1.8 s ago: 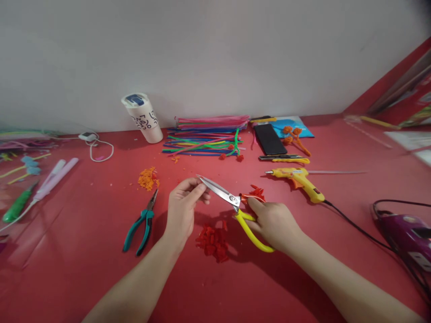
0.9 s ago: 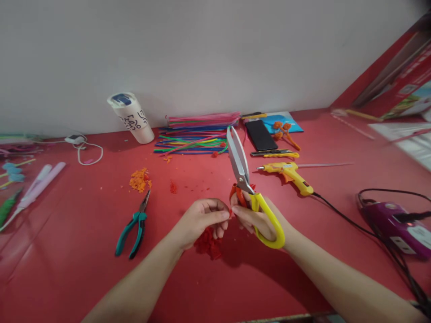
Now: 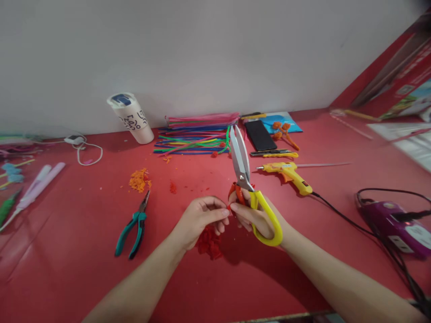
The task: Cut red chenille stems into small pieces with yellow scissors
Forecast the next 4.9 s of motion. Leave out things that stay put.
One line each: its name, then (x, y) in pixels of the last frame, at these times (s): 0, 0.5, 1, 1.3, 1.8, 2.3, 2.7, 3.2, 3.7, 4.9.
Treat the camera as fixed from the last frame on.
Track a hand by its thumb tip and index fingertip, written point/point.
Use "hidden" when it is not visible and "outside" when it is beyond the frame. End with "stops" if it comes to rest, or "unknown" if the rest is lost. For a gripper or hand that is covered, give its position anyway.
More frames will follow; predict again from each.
yellow-handled scissors: (245, 183) (245, 182) (240, 186) (232, 198) (225, 202) (226, 203) (225, 202) (225, 203) (226, 200) (251, 174)
small red chenille piece: (229, 208) (227, 207) (230, 212) (206, 188) (191, 182) (191, 183) (190, 183) (191, 181) (194, 181) hidden
left hand: (228, 210)/(227, 212) (227, 210)/(224, 212) (230, 213)/(227, 215) (208, 193)/(206, 192) (194, 186)/(194, 185) (194, 186)/(193, 185) (195, 186)/(194, 186) (194, 186)/(194, 186) (196, 186)/(196, 188) (212, 207)/(213, 212)
right hand: (231, 205)/(232, 208) (230, 203)/(232, 207) (228, 205)/(232, 208) (229, 210)/(237, 210) (226, 214)/(239, 210) (227, 213)/(238, 211) (227, 213)/(239, 211) (227, 213)/(240, 212) (227, 211)/(240, 213) (256, 186)/(260, 189)

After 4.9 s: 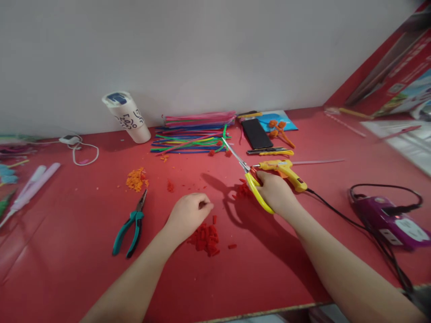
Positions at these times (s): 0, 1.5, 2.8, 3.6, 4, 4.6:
yellow-handled scissors: (247, 171) (228, 193) (228, 193) (232, 192) (229, 195) (223, 200)
small red chenille piece: hidden (220, 207) (223, 205) (224, 205) (198, 182) (189, 179)
left hand: (209, 205)/(210, 209) (221, 211)/(221, 210) (220, 205)/(224, 205) (224, 208)/(223, 209) (199, 186)/(198, 187) (193, 183)/(193, 184)
right hand: (252, 183)/(256, 186) (223, 210)/(227, 210) (229, 210)/(231, 210) (229, 206)/(229, 207) (226, 207)/(236, 205) (225, 210)/(234, 208)

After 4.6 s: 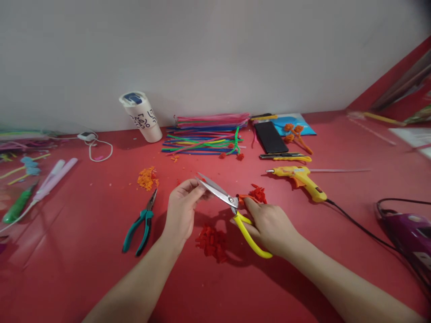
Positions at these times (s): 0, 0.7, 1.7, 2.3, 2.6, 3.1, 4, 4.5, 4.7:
yellow-handled scissors: (234, 205) (239, 199) (234, 205) (233, 206) (233, 206) (235, 201) (244, 196) (233, 205) (232, 206)
small red chenille piece: (201, 182) (202, 180) (200, 182) (199, 181) (199, 181) (204, 181) (231, 203) (202, 182) (200, 182)
left hand: (205, 186)/(205, 188) (204, 185)/(203, 185) (202, 185)/(204, 185) (202, 185)/(204, 185) (203, 185)/(205, 184) (207, 186)/(207, 187) (233, 207)/(232, 207) (205, 186)/(206, 187) (204, 186)/(205, 186)

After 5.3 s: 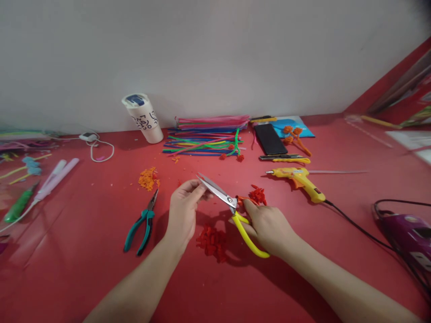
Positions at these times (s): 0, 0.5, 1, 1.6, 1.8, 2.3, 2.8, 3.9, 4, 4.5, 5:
yellow-handled scissors: (233, 205) (233, 205) (256, 186) (248, 195) (245, 197) (234, 203) (235, 204) (235, 205) (236, 205) (253, 191) (250, 193)
small red chenille piece: (201, 182) (201, 181) (233, 201) (238, 210) (225, 195) (203, 181) (202, 182) (202, 182) (202, 182) (233, 205) (241, 218)
left hand: (205, 185)/(207, 185) (205, 184)/(206, 184) (233, 205)/(236, 210) (241, 215)/(238, 212) (228, 200)/(228, 201) (207, 185)/(208, 184) (205, 185)/(208, 187) (206, 185)/(209, 185) (205, 185)/(208, 185) (236, 209)/(237, 213) (243, 224)/(243, 226)
right hand: (234, 217)/(245, 214) (235, 216)/(248, 215) (241, 202)/(240, 203) (239, 211)/(244, 212) (239, 211)/(250, 212) (236, 217)/(247, 213) (236, 217)/(248, 214) (238, 216)/(249, 213) (238, 216)/(250, 214) (239, 205)/(239, 206) (237, 212)/(240, 214)

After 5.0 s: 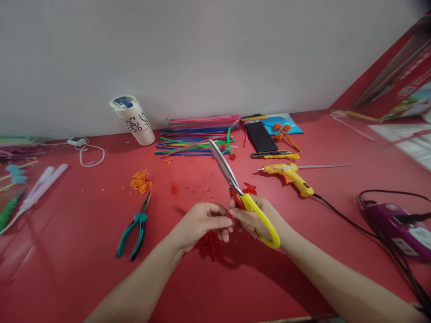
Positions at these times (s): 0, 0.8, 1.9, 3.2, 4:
yellow-handled scissors: (240, 191) (231, 199) (225, 205) (245, 188) (255, 182)
small red chenille piece: (232, 216) (203, 187) (190, 183) (228, 210) (235, 204)
left hand: (234, 222)/(234, 224) (207, 191)/(205, 192) (194, 186)/(194, 187) (223, 215)/(225, 218) (217, 199)/(217, 215)
right hand: (228, 210)/(231, 212) (230, 214)/(239, 207) (225, 216)/(239, 213) (231, 206)/(235, 209) (239, 197)/(242, 203)

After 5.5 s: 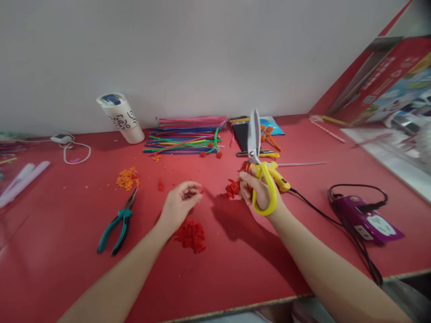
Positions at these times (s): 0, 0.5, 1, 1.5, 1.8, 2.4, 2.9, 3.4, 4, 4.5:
yellow-handled scissors: (256, 160) (222, 188) (215, 186) (222, 194) (220, 204) (216, 208) stops
small red chenille piece: (201, 192) (213, 205) (209, 203) (189, 190) (183, 190) (181, 191) (176, 192) (176, 189) stops
left hand: (201, 196)/(200, 189) (215, 207)/(214, 207) (211, 207)/(210, 209) (191, 193)/(191, 195) (185, 193)/(186, 195) (185, 193)/(185, 193) (180, 193)/(181, 193) stops
right hand: (241, 172)/(241, 183) (215, 204)/(220, 205) (212, 200)/(219, 202) (227, 203)/(231, 204) (224, 212)/(231, 212) (218, 219)/(227, 215) (218, 219)/(227, 215) (219, 218)/(225, 210) (218, 221)/(227, 216) (219, 219)/(229, 217)

